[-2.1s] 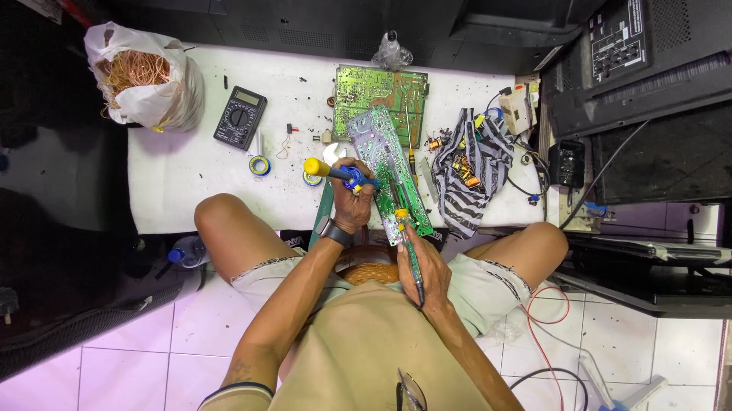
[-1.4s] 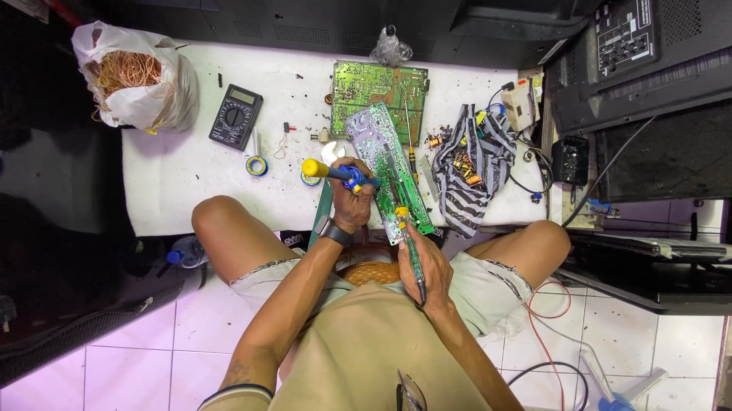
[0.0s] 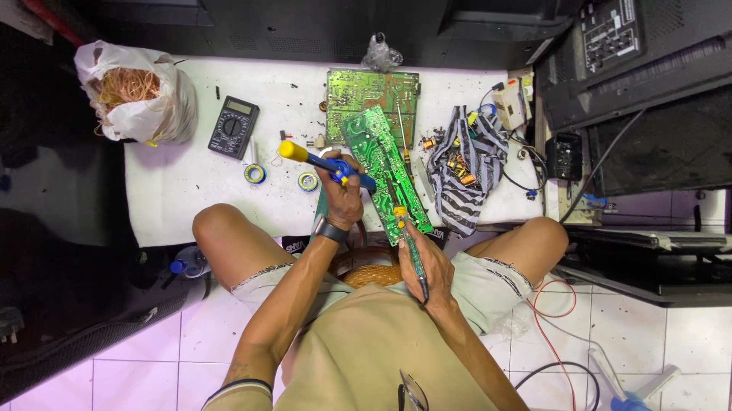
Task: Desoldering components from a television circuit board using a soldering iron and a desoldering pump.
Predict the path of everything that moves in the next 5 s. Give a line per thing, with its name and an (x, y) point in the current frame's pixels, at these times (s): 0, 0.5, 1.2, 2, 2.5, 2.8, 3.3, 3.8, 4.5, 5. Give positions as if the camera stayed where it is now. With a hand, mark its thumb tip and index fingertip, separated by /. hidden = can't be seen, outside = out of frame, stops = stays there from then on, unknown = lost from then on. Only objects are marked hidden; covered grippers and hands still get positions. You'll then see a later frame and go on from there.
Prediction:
long green and brown circuit board: (387, 174) (387, 174) (387, 174) (384, 176) (382, 175) (369, 187) (365, 193) (366, 197) (362, 201) (353, 205)
blue and yellow desoldering pump: (337, 169) (365, 138) (385, 161) (332, 211) (334, 213) (342, 204) (343, 217) (343, 215) (340, 220) (364, 269)
soldering iron with yellow collar: (401, 213) (404, 214) (410, 218) (432, 199) (429, 186) (442, 211) (445, 228) (441, 226) (431, 225) (431, 233)
left hand: (352, 176)/(340, 152) (379, 145)/(370, 123) (400, 167)/(390, 143) (348, 200)/(334, 193) (355, 205)/(342, 200) (355, 194)/(349, 184) (357, 210)/(358, 195) (355, 214)/(358, 201) (360, 210)/(354, 201) (320, 218)/(345, 195)
right hand: (402, 244)/(407, 219) (405, 245)/(411, 221) (413, 253)/(416, 229) (391, 247)/(416, 221) (385, 238)/(412, 206) (390, 270)/(421, 240) (392, 280)/(421, 260) (389, 283)/(417, 259) (386, 279)/(410, 254) (383, 293)/(410, 268)

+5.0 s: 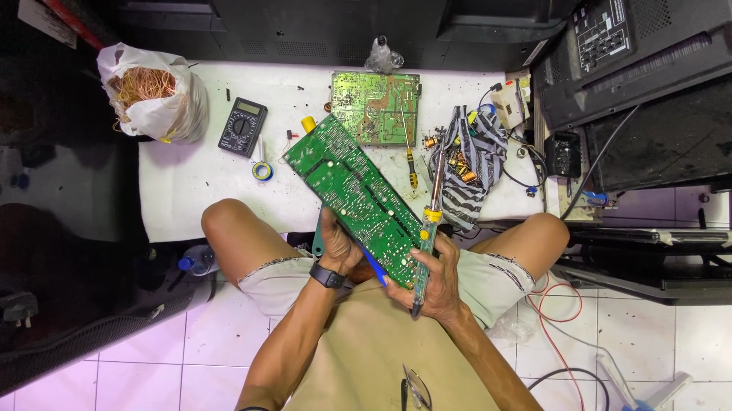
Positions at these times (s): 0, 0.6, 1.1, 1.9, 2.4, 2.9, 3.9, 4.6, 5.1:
long green and brown circuit board: (357, 200) (351, 202) (350, 204) (290, 214) (314, 211) (339, 189) (412, 183) (385, 185) (373, 190)
blue and yellow desoldering pump: (368, 258) (294, 126) (286, 137) (330, 264) (331, 244) (328, 208) (308, 172) (304, 159) (304, 159)
soldering iron with yellow collar: (432, 216) (420, 222) (418, 220) (392, 152) (382, 154) stops
left hand: (326, 208)/(349, 187) (321, 189)/(353, 175) (323, 193)/(347, 181) (244, 210)/(268, 187) (278, 198)/(304, 188) (323, 194)/(339, 200) (332, 171)/(301, 161) (378, 205)/(352, 163) (358, 204)/(354, 174)
right hand: (386, 279)/(413, 252) (381, 282)/(401, 257) (381, 283)/(402, 255) (396, 195)/(386, 174) (355, 268)/(363, 213) (388, 239)/(383, 218) (447, 230)/(438, 221) (421, 247)/(411, 237) (407, 255)/(397, 244)

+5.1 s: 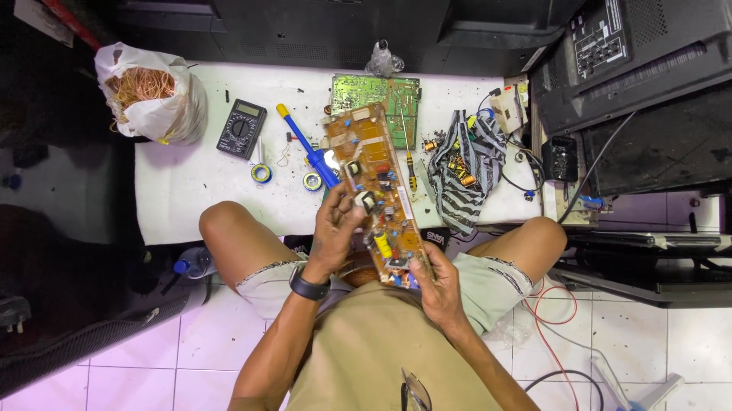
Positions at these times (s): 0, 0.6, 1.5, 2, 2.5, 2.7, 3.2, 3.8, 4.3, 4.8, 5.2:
long green and brown circuit board: (375, 194) (337, 218) (305, 224) (353, 216) (357, 217) (358, 218) (350, 195) (331, 207) (314, 220) (319, 222) (313, 216)
yellow and black screwdriver: (408, 155) (407, 156) (432, 189) (451, 226) (405, 247) (405, 245) (408, 244) (391, 254) (385, 263) (388, 253) (363, 248)
left hand: (360, 208)/(356, 178) (320, 195)/(320, 188) (322, 211)/(357, 192) (333, 207)/(341, 184) (326, 196)/(350, 209) (327, 201)/(346, 218) (341, 202)/(344, 204) (294, 201)/(317, 184) (268, 233)/(308, 178) (287, 204)/(318, 191) (290, 198)/(311, 195)
right hand: (410, 259)/(400, 248) (399, 183)/(408, 164) (438, 208)/(437, 187) (455, 242)/(455, 219) (424, 263)/(414, 250) (421, 257)/(412, 245) (414, 253)/(412, 241) (398, 262)/(395, 248) (395, 270)/(388, 258) (380, 276)/(383, 255) (367, 259)/(362, 238)

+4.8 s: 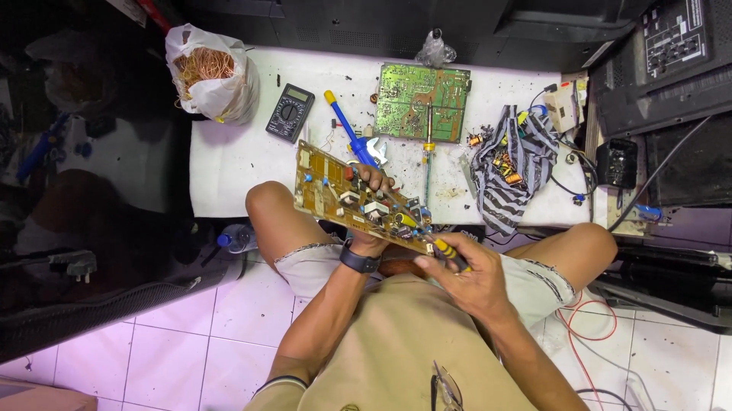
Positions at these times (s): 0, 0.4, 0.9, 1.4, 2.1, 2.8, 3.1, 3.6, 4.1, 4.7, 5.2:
long green and brown circuit board: (361, 207) (356, 201) (343, 195) (337, 203) (332, 205) (317, 200) (313, 195) (309, 190) (337, 191) (359, 190) (375, 179)
yellow and black screwdriver: (435, 240) (412, 231) (410, 240) (411, 241) (406, 245) (382, 240) (377, 235) (377, 245) (424, 250) (448, 235) (465, 222)
left hand: (333, 186)/(362, 176) (336, 181)/(356, 180) (326, 177)/(337, 175) (320, 179)/(335, 174) (309, 175)/(321, 171) (302, 179)/(314, 174) (298, 177)/(313, 169) (277, 177)/(293, 170) (295, 167)/(310, 164) (320, 167)/(338, 165) (351, 172)/(354, 164)
right hand: (421, 263)/(426, 243) (412, 244)/(409, 223) (430, 267)/(417, 241) (436, 270)/(421, 246) (433, 276)/(414, 249) (399, 269)/(390, 243) (390, 265)/(383, 237) (393, 274)/(385, 246) (425, 269)/(426, 239) (441, 241)/(441, 238) (457, 229)/(455, 232)

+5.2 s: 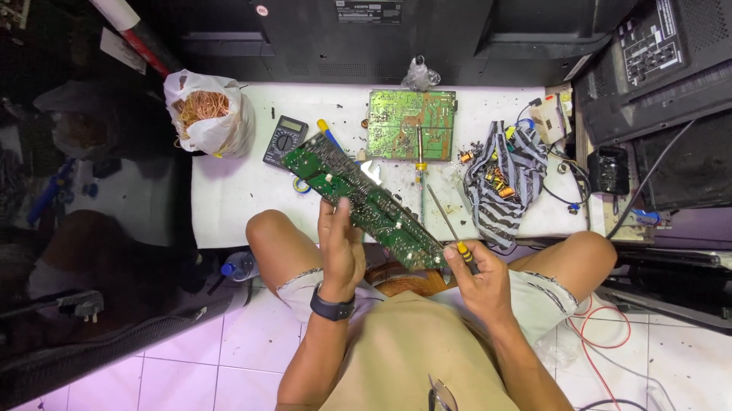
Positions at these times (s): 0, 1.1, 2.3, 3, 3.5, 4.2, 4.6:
long green and brown circuit board: (366, 203) (377, 218) (376, 217) (395, 190) (417, 184) (436, 198) (433, 212)
soldering iron with yellow collar: (421, 168) (421, 168) (421, 168) (464, 183) (499, 227) (515, 237) (502, 225)
yellow and black screwdriver: (456, 240) (448, 248) (461, 175) hidden hidden (456, 171) (456, 171)
left hand: (341, 200)/(345, 190) (377, 210)/(332, 193) (382, 211)/(340, 207) (393, 180)/(364, 171) (410, 181)/(385, 189) (426, 207)/(421, 209) (426, 226)/(421, 230)
right hand: (449, 247)/(448, 250) (441, 261)/(438, 267) (463, 198)/(471, 181) (464, 215)/(470, 196) (495, 261)/(495, 246) (502, 274)/(512, 255) (483, 266)/(505, 244)

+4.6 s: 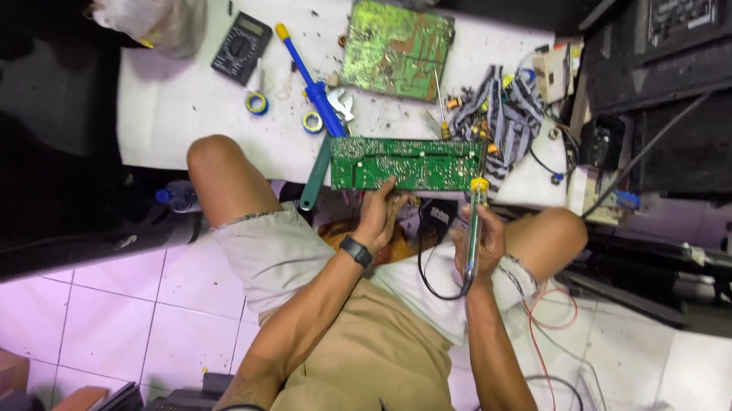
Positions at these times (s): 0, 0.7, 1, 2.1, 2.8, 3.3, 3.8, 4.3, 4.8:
long green and brown circuit board: (405, 164) (401, 168) (404, 170) (423, 166) (419, 175) (423, 167) (420, 171) (426, 170) (426, 170)
blue and yellow desoldering pump: (316, 91) (316, 91) (316, 91) (316, 91) (323, 77) (292, 77) (306, 101) (363, 219) (386, 250)
soldering iron with yellow collar: (479, 185) (423, 141) (421, 135) (462, 134) (434, 136) (441, 129) (436, 130) (483, 157) (450, 199)
left hand: (395, 179)/(389, 185) (383, 203)/(379, 201) (331, 172)/(329, 165) (372, 160)/(349, 118) (342, 146)/(349, 113) (334, 127)/(321, 109) (320, 157)/(305, 129) (361, 247)/(359, 233) (379, 274)/(355, 252)
right hand: (449, 230)/(477, 208) (407, 188)/(416, 164) (388, 204)/(409, 158) (414, 200)/(440, 158) (404, 203)/(419, 159) (408, 197)/(426, 152) (400, 201)/(421, 154) (480, 211)/(480, 194) (518, 259)/(476, 230)

